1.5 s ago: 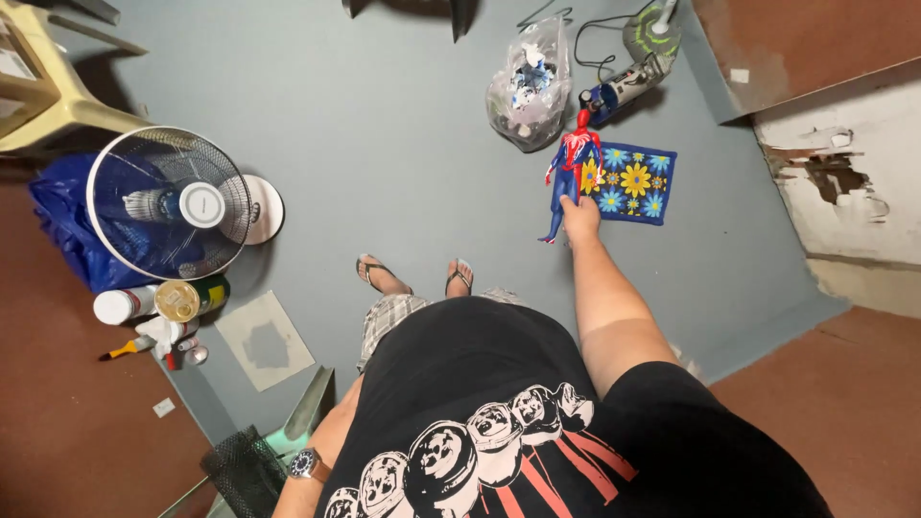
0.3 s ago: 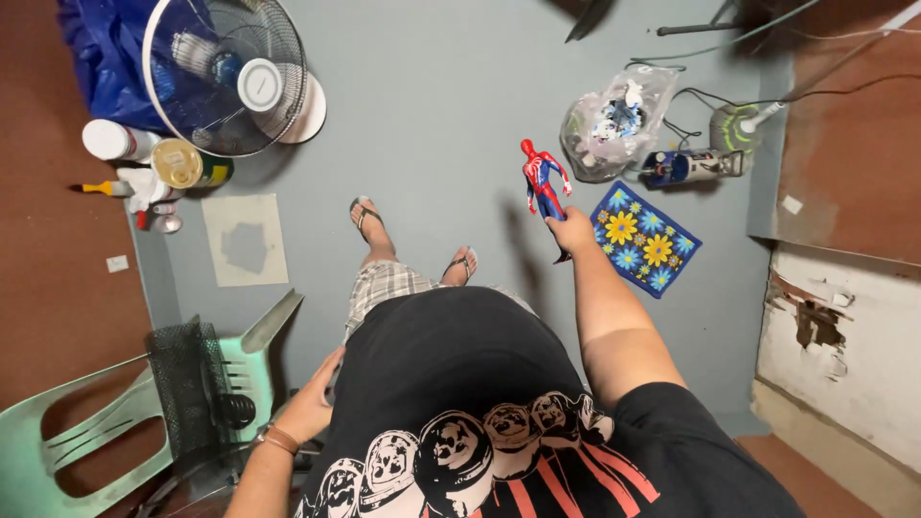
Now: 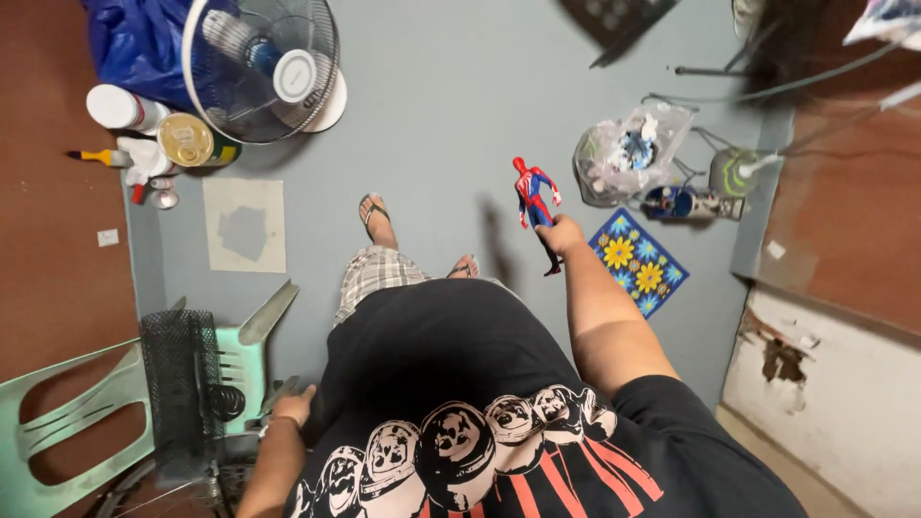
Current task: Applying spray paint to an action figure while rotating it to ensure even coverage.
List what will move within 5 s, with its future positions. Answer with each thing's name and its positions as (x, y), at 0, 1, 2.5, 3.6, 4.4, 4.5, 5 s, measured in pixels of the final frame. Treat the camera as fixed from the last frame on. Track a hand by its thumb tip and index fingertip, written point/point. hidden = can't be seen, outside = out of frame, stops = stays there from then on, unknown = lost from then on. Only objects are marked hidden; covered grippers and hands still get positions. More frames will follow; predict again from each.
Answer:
red and blue Spider-Man action figure: (535, 206) (424, 95) (368, 136) stops
left hand: (316, 380)/(303, 378) (240, 239)/(227, 244) (221, 279)/(211, 284) (223, 269)/(214, 273) stops
right hand: (535, 227)/(548, 226) (433, 110)/(431, 127) (375, 153)/(383, 166) stops

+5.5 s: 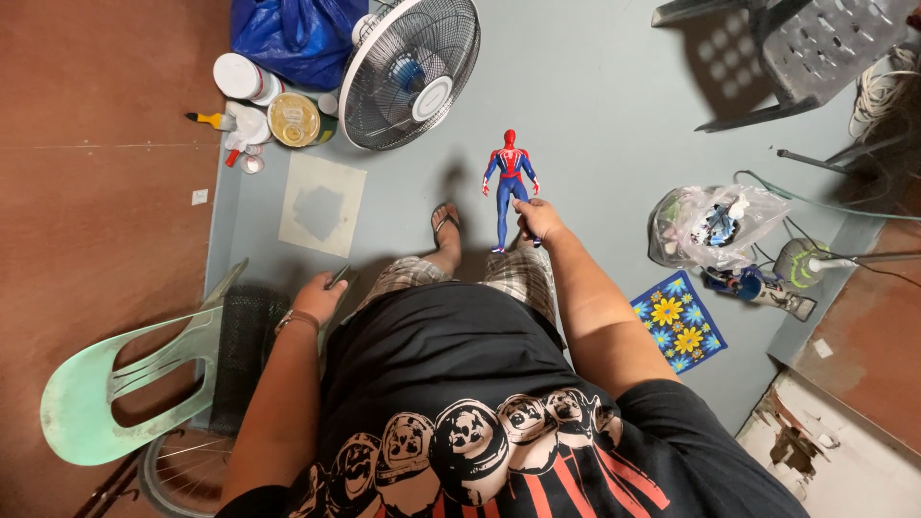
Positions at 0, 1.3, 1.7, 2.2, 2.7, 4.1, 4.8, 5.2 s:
red and blue Spider-Man action figure: (511, 181) (473, 150) (457, 177) (449, 193) (457, 196) (450, 178) (470, 162) (472, 168)
left hand: (347, 281)/(330, 277) (454, 222)/(449, 188) (462, 233)/(445, 223) (452, 229)/(446, 229) (455, 229)/(463, 219) (461, 229)/(470, 220) (479, 244)/(455, 229) (490, 259)/(456, 238)
right hand: (513, 202)/(516, 213) (486, 205)/(480, 191) (474, 229)/(471, 210) (461, 254)/(466, 223) (469, 255)/(475, 229) (466, 254)/(471, 223) (511, 225)/(483, 219) (518, 225)/(484, 219)

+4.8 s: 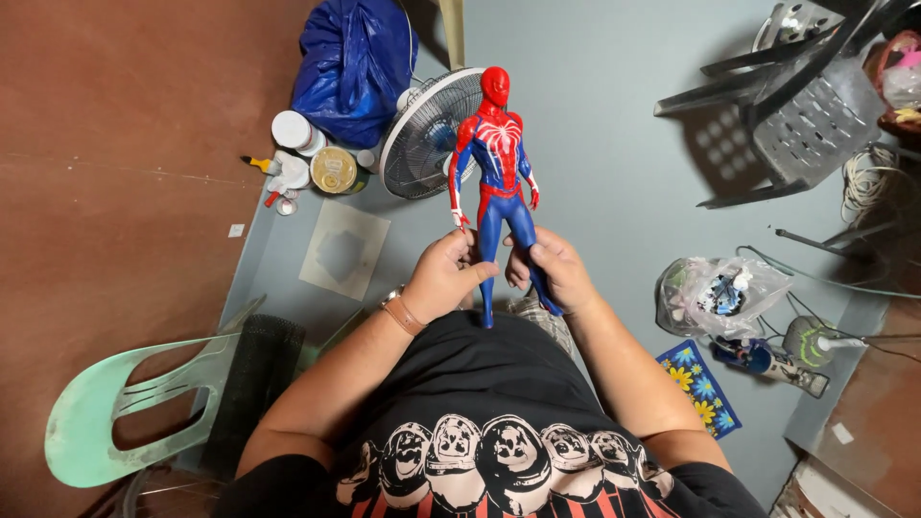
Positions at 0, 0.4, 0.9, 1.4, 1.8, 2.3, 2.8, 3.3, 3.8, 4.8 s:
red and blue Spider-Man action figure: (499, 191) (502, 195) (503, 196) (496, 205) (493, 208) (488, 212) (486, 206) (493, 189) stops
left hand: (502, 264)/(481, 251) (514, 272)/(484, 253) (499, 258)/(488, 252) (493, 258)/(489, 261) (488, 267)/(495, 257) (484, 266)/(499, 245) (486, 258)/(501, 238) (486, 255)/(493, 242) (491, 259)/(487, 248) (491, 250)/(470, 236)
right hand: (533, 248)/(507, 243) (539, 250)/(508, 244) (528, 258)/(511, 240) (513, 269)/(509, 248) (508, 275)/(507, 250) (493, 283)/(503, 255) (492, 281)/(500, 251) (514, 256)/(504, 242) (528, 249)/(507, 243) (570, 216)/(531, 216)

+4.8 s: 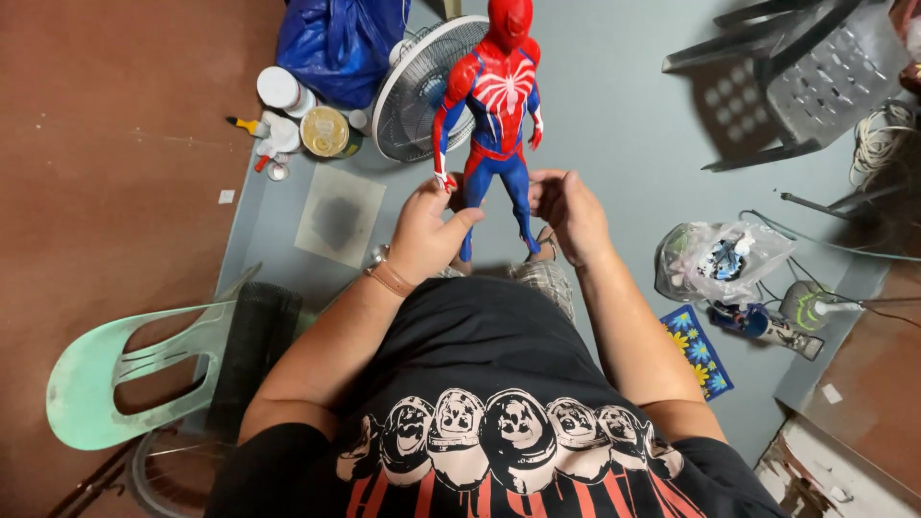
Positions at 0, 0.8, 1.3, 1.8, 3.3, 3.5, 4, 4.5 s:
red and blue Spider-Man action figure: (497, 147) (457, 70) (440, 59) (389, 55) (444, 67) (502, 77) (691, 124) (882, 168)
left hand: (488, 209)/(466, 194) (460, 161)/(436, 144) (447, 143)/(432, 143) (398, 102)/(412, 113) (449, 134)/(454, 136) (493, 157)/(490, 149) (633, 173)/(627, 187) outside
right hand: (572, 173)/(530, 174) (523, 277)/(533, 274) (526, 277)/(533, 272) (524, 277)/(530, 273) (541, 208)/(540, 201) (556, 185)/(546, 165) (673, 193)/(652, 188) (820, 215)/(790, 218)

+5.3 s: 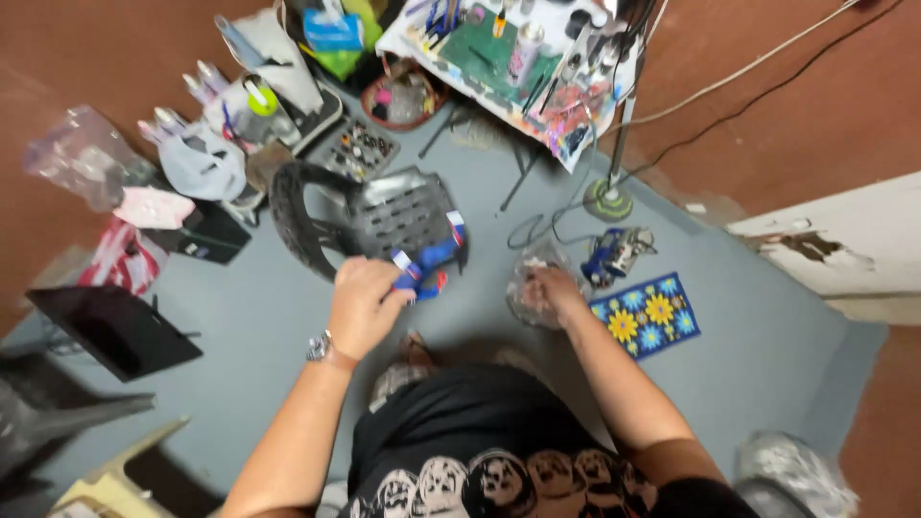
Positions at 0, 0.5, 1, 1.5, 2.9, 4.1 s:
red and blue Spider-Man action figure: (417, 270) (393, 177) (402, 94) (487, 95) (862, 362) (884, 351)
white spray paint can: (525, 53) (525, 53) (528, 47) (816, 102) outside outside
left hand: (420, 296)/(407, 276) (391, 185)/(379, 173) (402, 98)/(388, 88) (481, 94)/(484, 78) (855, 367)/(881, 362) (883, 368)/(900, 358)
right hand: (533, 270)/(530, 278) (527, 121)/(556, 100) (513, 56)/(550, 17) (840, 109)/outside (872, 505)/outside outside

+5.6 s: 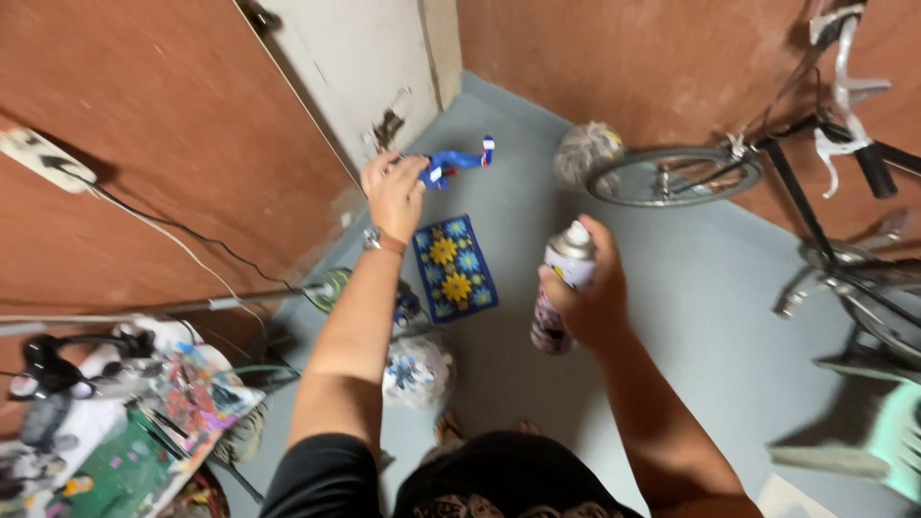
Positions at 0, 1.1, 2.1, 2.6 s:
white spray paint can: (563, 288) (562, 280) (565, 339) (562, 321)
left hand: (428, 176)/(427, 159) (440, 171)/(442, 156) (432, 171)/(439, 160) (434, 177)/(443, 169)
right hand: (543, 274)/(582, 220) (533, 268)/(573, 210) (541, 326)/(583, 271) (540, 309)/(579, 260)

